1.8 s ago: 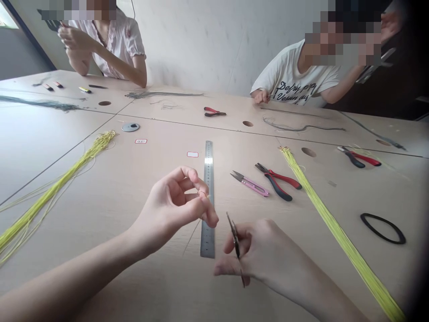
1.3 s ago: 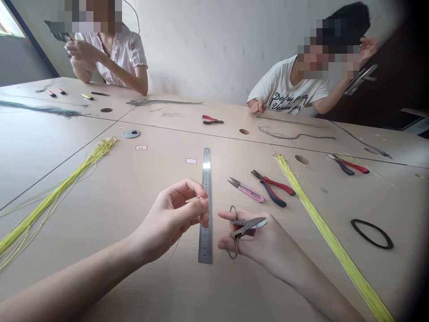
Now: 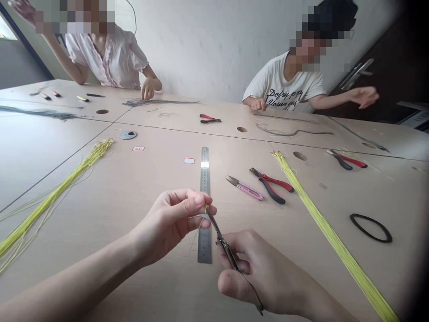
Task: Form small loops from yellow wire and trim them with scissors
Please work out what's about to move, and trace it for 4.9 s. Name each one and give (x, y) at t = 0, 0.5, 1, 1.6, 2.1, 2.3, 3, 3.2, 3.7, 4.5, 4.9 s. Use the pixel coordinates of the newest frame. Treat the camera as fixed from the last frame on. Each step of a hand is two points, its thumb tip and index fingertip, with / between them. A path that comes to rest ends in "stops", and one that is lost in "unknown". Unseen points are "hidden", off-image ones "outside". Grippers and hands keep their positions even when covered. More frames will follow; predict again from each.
metal scissors: (224, 244) (224, 242) (223, 240) (223, 239) (223, 238) (225, 234) stops
single yellow wire with loop: (202, 216) (201, 216) (201, 215) (199, 213) (200, 212) (204, 205) (198, 216) stops
left hand: (211, 197)/(209, 208) (209, 194)/(208, 203) (208, 194)/(206, 205) (207, 193)/(207, 205) (206, 192)/(201, 205) (212, 196)/(213, 197) (211, 196)/(204, 207) (211, 198)/(205, 210) stops
right hand: (205, 294)/(240, 272) (206, 297)/(242, 271) (204, 290)/(241, 269) (203, 290)/(241, 269) (202, 287)/(239, 265) (204, 279)/(241, 265) (203, 277)/(238, 264) (202, 278)/(237, 263) (203, 285)/(238, 265) (205, 275)/(239, 265) (205, 276)/(238, 265)

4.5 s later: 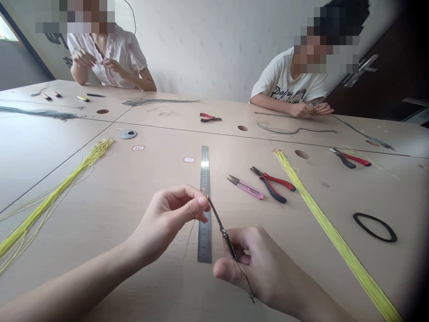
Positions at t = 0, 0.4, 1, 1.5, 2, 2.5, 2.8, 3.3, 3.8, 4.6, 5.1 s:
right hand: (203, 276)/(238, 265) (204, 277)/(238, 265) (207, 283)/(240, 267) (204, 285)/(239, 268) (204, 277)/(237, 266) (208, 286)/(243, 269) (208, 289)/(243, 270) (208, 287)/(242, 270) (208, 288)/(243, 271) (218, 287)/(243, 272) (218, 288)/(244, 274)

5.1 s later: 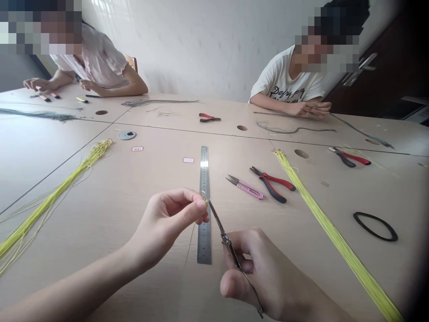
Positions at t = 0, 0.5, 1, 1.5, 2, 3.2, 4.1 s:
metal scissors: (226, 240) (226, 241) (225, 239) (227, 206) (233, 215) (234, 202) (227, 244)
single yellow wire with loop: (197, 218) (197, 217) (197, 217) (195, 216) (196, 223) (182, 219) (199, 212)
left hand: (207, 200)/(205, 215) (207, 198)/(206, 212) (207, 199)/(205, 213) (208, 198)/(202, 219) (209, 206)/(204, 224) (194, 184)/(193, 203) (210, 201)/(209, 218)
right hand: (217, 291)/(243, 275) (215, 289)/(242, 273) (208, 290)/(239, 274) (229, 219)/(242, 221) (240, 227)/(241, 210) (235, 216)/(243, 205) (253, 257)/(240, 237)

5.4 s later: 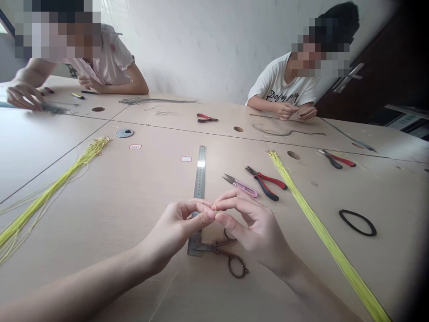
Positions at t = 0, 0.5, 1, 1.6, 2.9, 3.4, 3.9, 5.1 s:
metal scissors: (216, 248) (216, 248) (216, 248) (216, 248) (218, 247) (218, 241) (218, 245) (223, 234)
single yellow wire with loop: (212, 213) (214, 213) (214, 212) (215, 214) (202, 210) (194, 210) stops
left hand: (220, 210)/(216, 226) (221, 211)/(214, 232) (218, 212)/(216, 229) (222, 212)/(217, 228) (210, 204)/(206, 220) (199, 198)/(197, 212) (197, 197)/(196, 209) (201, 200)/(202, 214)
right hand: (217, 212)/(211, 211) (221, 214)/(216, 220) (228, 211)/(222, 218) (222, 214)/(218, 220) (225, 233)/(226, 231) (241, 264)/(236, 242) (243, 262)/(249, 259) (211, 264)/(227, 262)

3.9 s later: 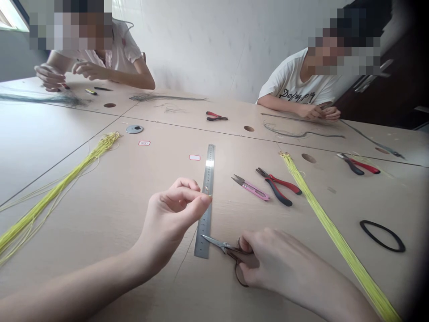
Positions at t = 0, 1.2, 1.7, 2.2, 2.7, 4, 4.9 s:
metal scissors: (227, 248) (234, 238) (232, 241) (231, 240) (232, 241) (234, 241) (235, 244)
single yellow wire with loop: (204, 210) (207, 212) (211, 209) (210, 209) (210, 209) (211, 208) (213, 209)
left hand: (209, 198)/(208, 211) (213, 201)/(215, 216) (216, 207)/(215, 221) (215, 204)/(214, 220) (214, 205)/(214, 220) (216, 205)/(214, 220) (218, 206)/(217, 222)
right hand: (254, 269)/(260, 267) (221, 269)/(239, 269) (218, 271)/(244, 270) (215, 267)/(247, 269) (215, 268)/(248, 271) (215, 266)/(251, 272) (215, 274)/(251, 274)

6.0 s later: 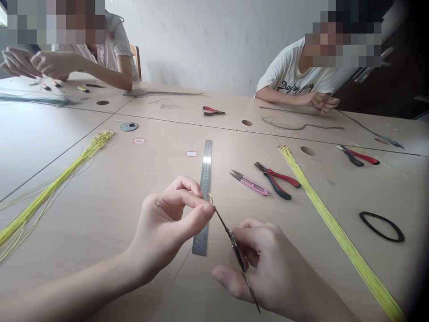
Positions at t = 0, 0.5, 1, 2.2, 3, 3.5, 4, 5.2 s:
right hand: (209, 272)/(253, 270) (209, 274)/(249, 266) (205, 268)/(251, 268) (213, 264)/(249, 262) (212, 257)/(256, 265) (213, 264)/(256, 266) (213, 264)/(259, 266) (212, 269)/(257, 266)

